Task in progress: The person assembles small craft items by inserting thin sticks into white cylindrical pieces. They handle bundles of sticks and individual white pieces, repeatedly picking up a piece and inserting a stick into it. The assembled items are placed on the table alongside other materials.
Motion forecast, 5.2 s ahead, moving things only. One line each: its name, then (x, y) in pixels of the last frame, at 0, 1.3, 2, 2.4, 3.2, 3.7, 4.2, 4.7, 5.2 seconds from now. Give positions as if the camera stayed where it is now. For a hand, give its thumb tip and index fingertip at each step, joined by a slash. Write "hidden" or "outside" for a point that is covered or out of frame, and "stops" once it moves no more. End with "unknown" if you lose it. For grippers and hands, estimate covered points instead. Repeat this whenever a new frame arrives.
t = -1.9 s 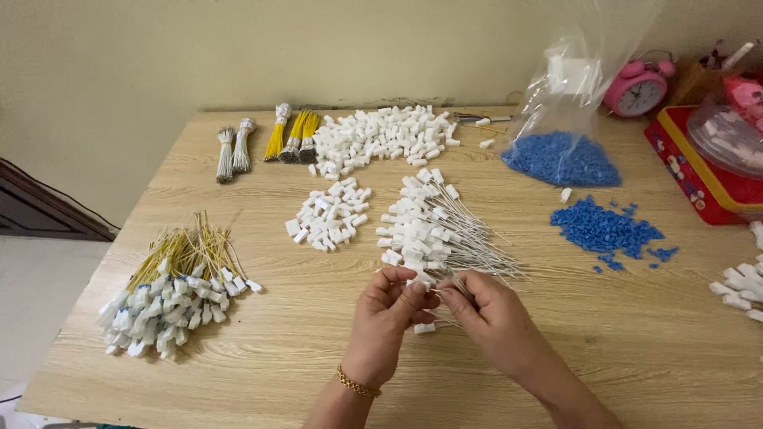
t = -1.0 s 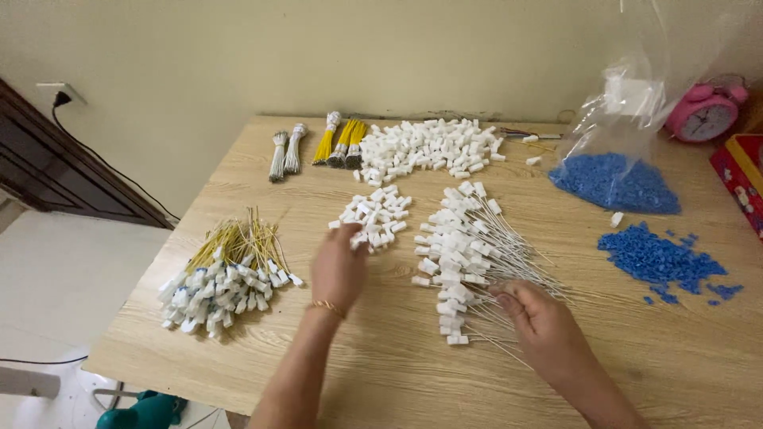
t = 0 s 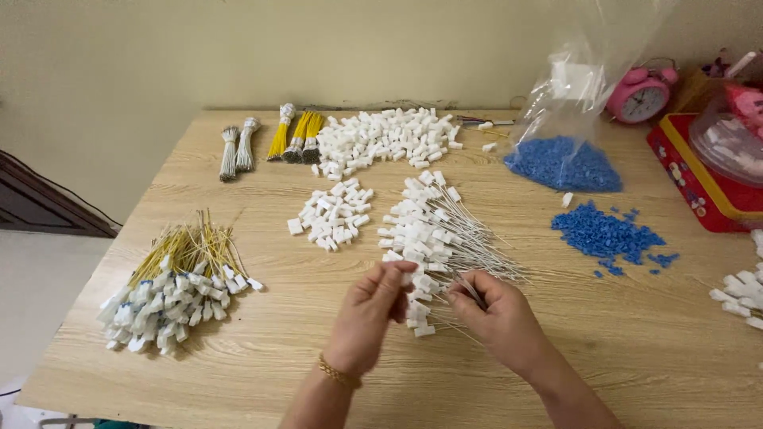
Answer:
white plastic connector: (402, 272) (430, 288) (432, 286) hidden hidden hidden hidden hidden hidden
white plastic connector: hidden hidden hidden hidden (374, 269) (423, 290) (424, 286) (427, 292) (427, 293)
left hand: (395, 272)/(416, 272) (416, 283)/(418, 277) (422, 284)/(423, 281) (341, 241)/(327, 223) (358, 262)/(374, 262) (410, 276)/(420, 275) (419, 295)/(429, 270) (415, 293)/(428, 286) (415, 290)/(430, 286)
right hand: (452, 300)/(451, 299) (450, 300)/(455, 295) (446, 298)/(452, 293) (456, 289)/(451, 283) (456, 296)/(455, 292) (451, 299)/(446, 293) (456, 297)/(453, 289) (457, 302)/(458, 288) (456, 304)/(460, 290)

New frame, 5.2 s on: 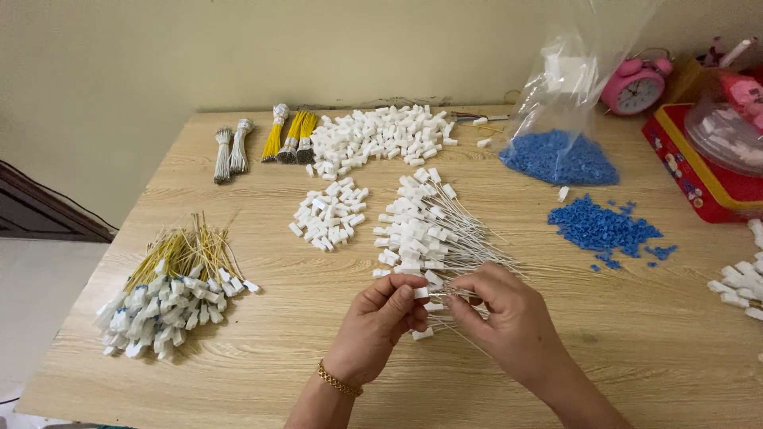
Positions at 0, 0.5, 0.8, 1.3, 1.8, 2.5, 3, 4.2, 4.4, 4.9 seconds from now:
small bunch of thin white wires: (461, 296) (460, 300) (459, 292) (456, 296) (445, 287) (462, 277) (468, 291) (457, 303) (453, 305) (455, 282)
white plastic connector: hidden hidden hidden hidden hidden (283, 242) (419, 289) (435, 297) (433, 297) hidden
left hand: (408, 290)/(423, 285) (408, 289)/(425, 287) (408, 287)/(422, 285) (415, 286)/(427, 285) (347, 245)/(339, 234) (296, 239)/(291, 232) (411, 286)/(427, 294) (426, 294)/(433, 301) (430, 294)/(434, 305) (333, 253)/(315, 236)
right hand: (449, 303)/(453, 289) (446, 306)/(449, 293) (447, 303)/(449, 293) (446, 304)/(450, 295) (443, 294)/(443, 288) (454, 291)/(445, 284) (453, 300)/(449, 295) (446, 311)/(448, 305) (447, 313)/(450, 310) (458, 290)/(452, 279)

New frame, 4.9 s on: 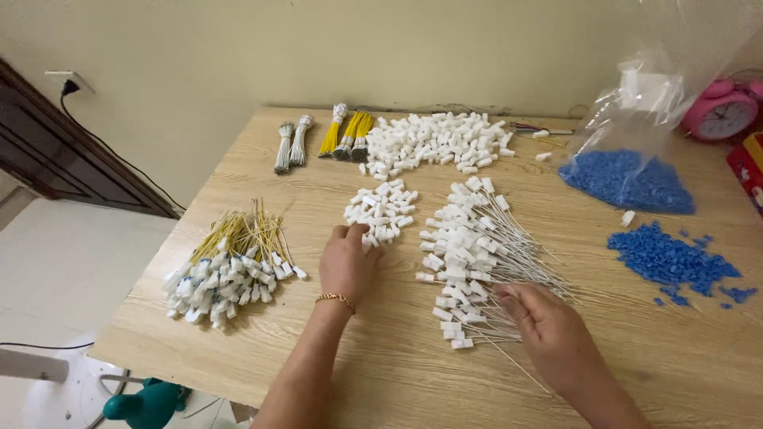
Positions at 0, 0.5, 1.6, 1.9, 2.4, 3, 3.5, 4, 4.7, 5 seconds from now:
small bunch of thin white wires: (503, 293) (512, 305) (505, 308) (508, 309) (498, 307) (508, 289) (516, 300) (517, 307) (507, 306) (504, 305)
white plastic connector: hidden (359, 254) (472, 296) (468, 293) (465, 295) hidden hidden hidden hidden hidden
white plastic connector: hidden hidden hidden hidden hidden (369, 237) (447, 274) (472, 290) (484, 295) (485, 295)
left hand: (380, 248)/(365, 229) (366, 265)/(359, 246) (479, 301)/(477, 287) (476, 295)/(474, 285) (476, 296)/(472, 288) (378, 245)/(365, 233) (446, 283)/(452, 271) (461, 280)/(470, 275) (467, 285)/(473, 292) (470, 285)/(474, 289)
right hand: (507, 302)/(500, 290) (504, 314)/(501, 302) (498, 317)/(501, 304) (502, 316)/(505, 305) (491, 316)/(491, 306) (506, 300)/(505, 282) (501, 309)/(498, 303) (506, 315)/(503, 309) (500, 314)/(502, 305) (498, 313)/(503, 305)

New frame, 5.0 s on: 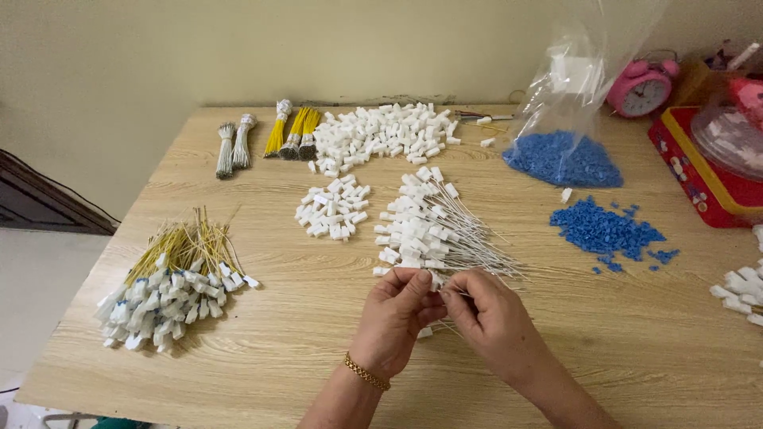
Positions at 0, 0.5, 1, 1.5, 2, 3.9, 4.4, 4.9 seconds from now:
bundle of yellow wires: (277, 131) (277, 131) (277, 131) (277, 131) (277, 131) (277, 131) (269, 126) (315, 101)
white paper wrapper: (284, 107) (284, 107) (284, 107) (284, 107) (284, 107) (284, 107) (271, 108) (325, 78)
small bunch of thin white wires: (453, 290) (447, 292) (455, 271) (463, 284) (455, 283) hidden hidden hidden
white plastic connector: hidden hidden (322, 229) (401, 268) (425, 284) hidden hidden hidden
left hand: (420, 274)/(424, 277) (423, 281)/(420, 284) (341, 242)/(340, 230) (401, 276)/(406, 264) (425, 289)/(430, 276) (344, 159)/(334, 146) (264, 128)/(260, 133) (325, 110)/(313, 104)
right hand: (448, 297)/(452, 290) (440, 298)/(446, 298) (453, 284)/(452, 260) (452, 289)/(448, 283) (456, 288)/(458, 284) (420, 276)/(413, 260) unknown

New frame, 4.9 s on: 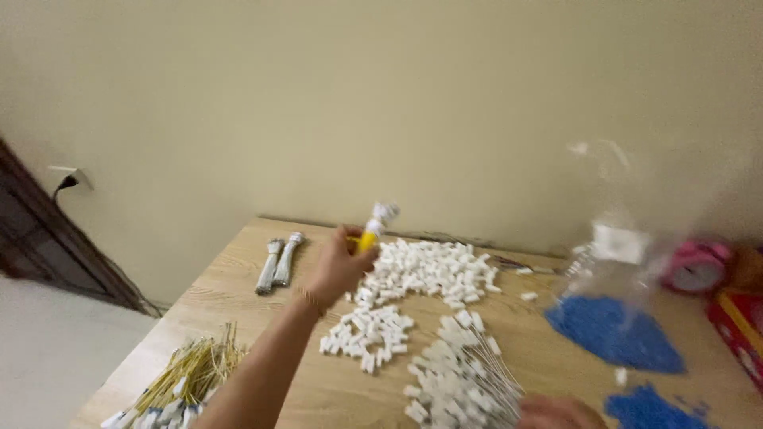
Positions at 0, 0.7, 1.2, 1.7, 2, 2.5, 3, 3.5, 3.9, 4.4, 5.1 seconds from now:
bundle of yellow wires: (368, 238) outside outside outside outside outside outside outside outside outside outside
white paper wrapper: (381, 217) outside outside outside outside outside outside outside outside outside outside
left hand: (376, 250)/(365, 237) outside outside outside outside outside outside outside outside outside outside

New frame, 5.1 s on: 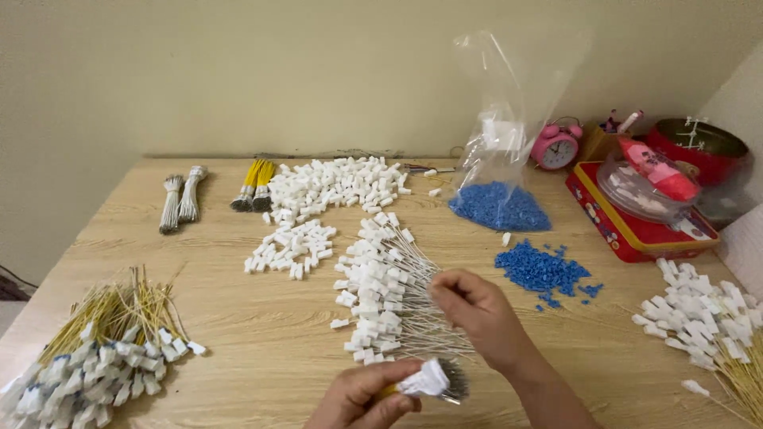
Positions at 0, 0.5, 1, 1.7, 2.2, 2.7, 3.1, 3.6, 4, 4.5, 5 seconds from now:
bundle of yellow wires: (403, 385) (368, 325) (398, 333) (435, 389) (389, 370) (439, 386) (474, 406) (577, 373) (589, 356) (594, 357) (606, 357)
white paper wrapper: (427, 379) (370, 292) (412, 312) (433, 354) (459, 356) hidden hidden hidden hidden hidden hidden
pile of white wires with connectors: (390, 290) (390, 290) (390, 290) (390, 290) (390, 290) (390, 290) (390, 290) (397, 298) (400, 280) (404, 281) (398, 278)
left hand: (405, 394)/(416, 361) (369, 331)/(364, 299) (395, 348)/(377, 293) (390, 407)/(417, 352) (392, 399)/(390, 342) (433, 417)/(411, 352) outside/(437, 364) (388, 395)/(397, 360) (388, 353)/(398, 327) (384, 362)/(383, 335) (381, 379)/(384, 341)
right hand: (436, 296)/(431, 297) (433, 194)/(435, 190) (431, 321)/(396, 297) (441, 344)/(441, 363) (471, 343)/(460, 352) unknown

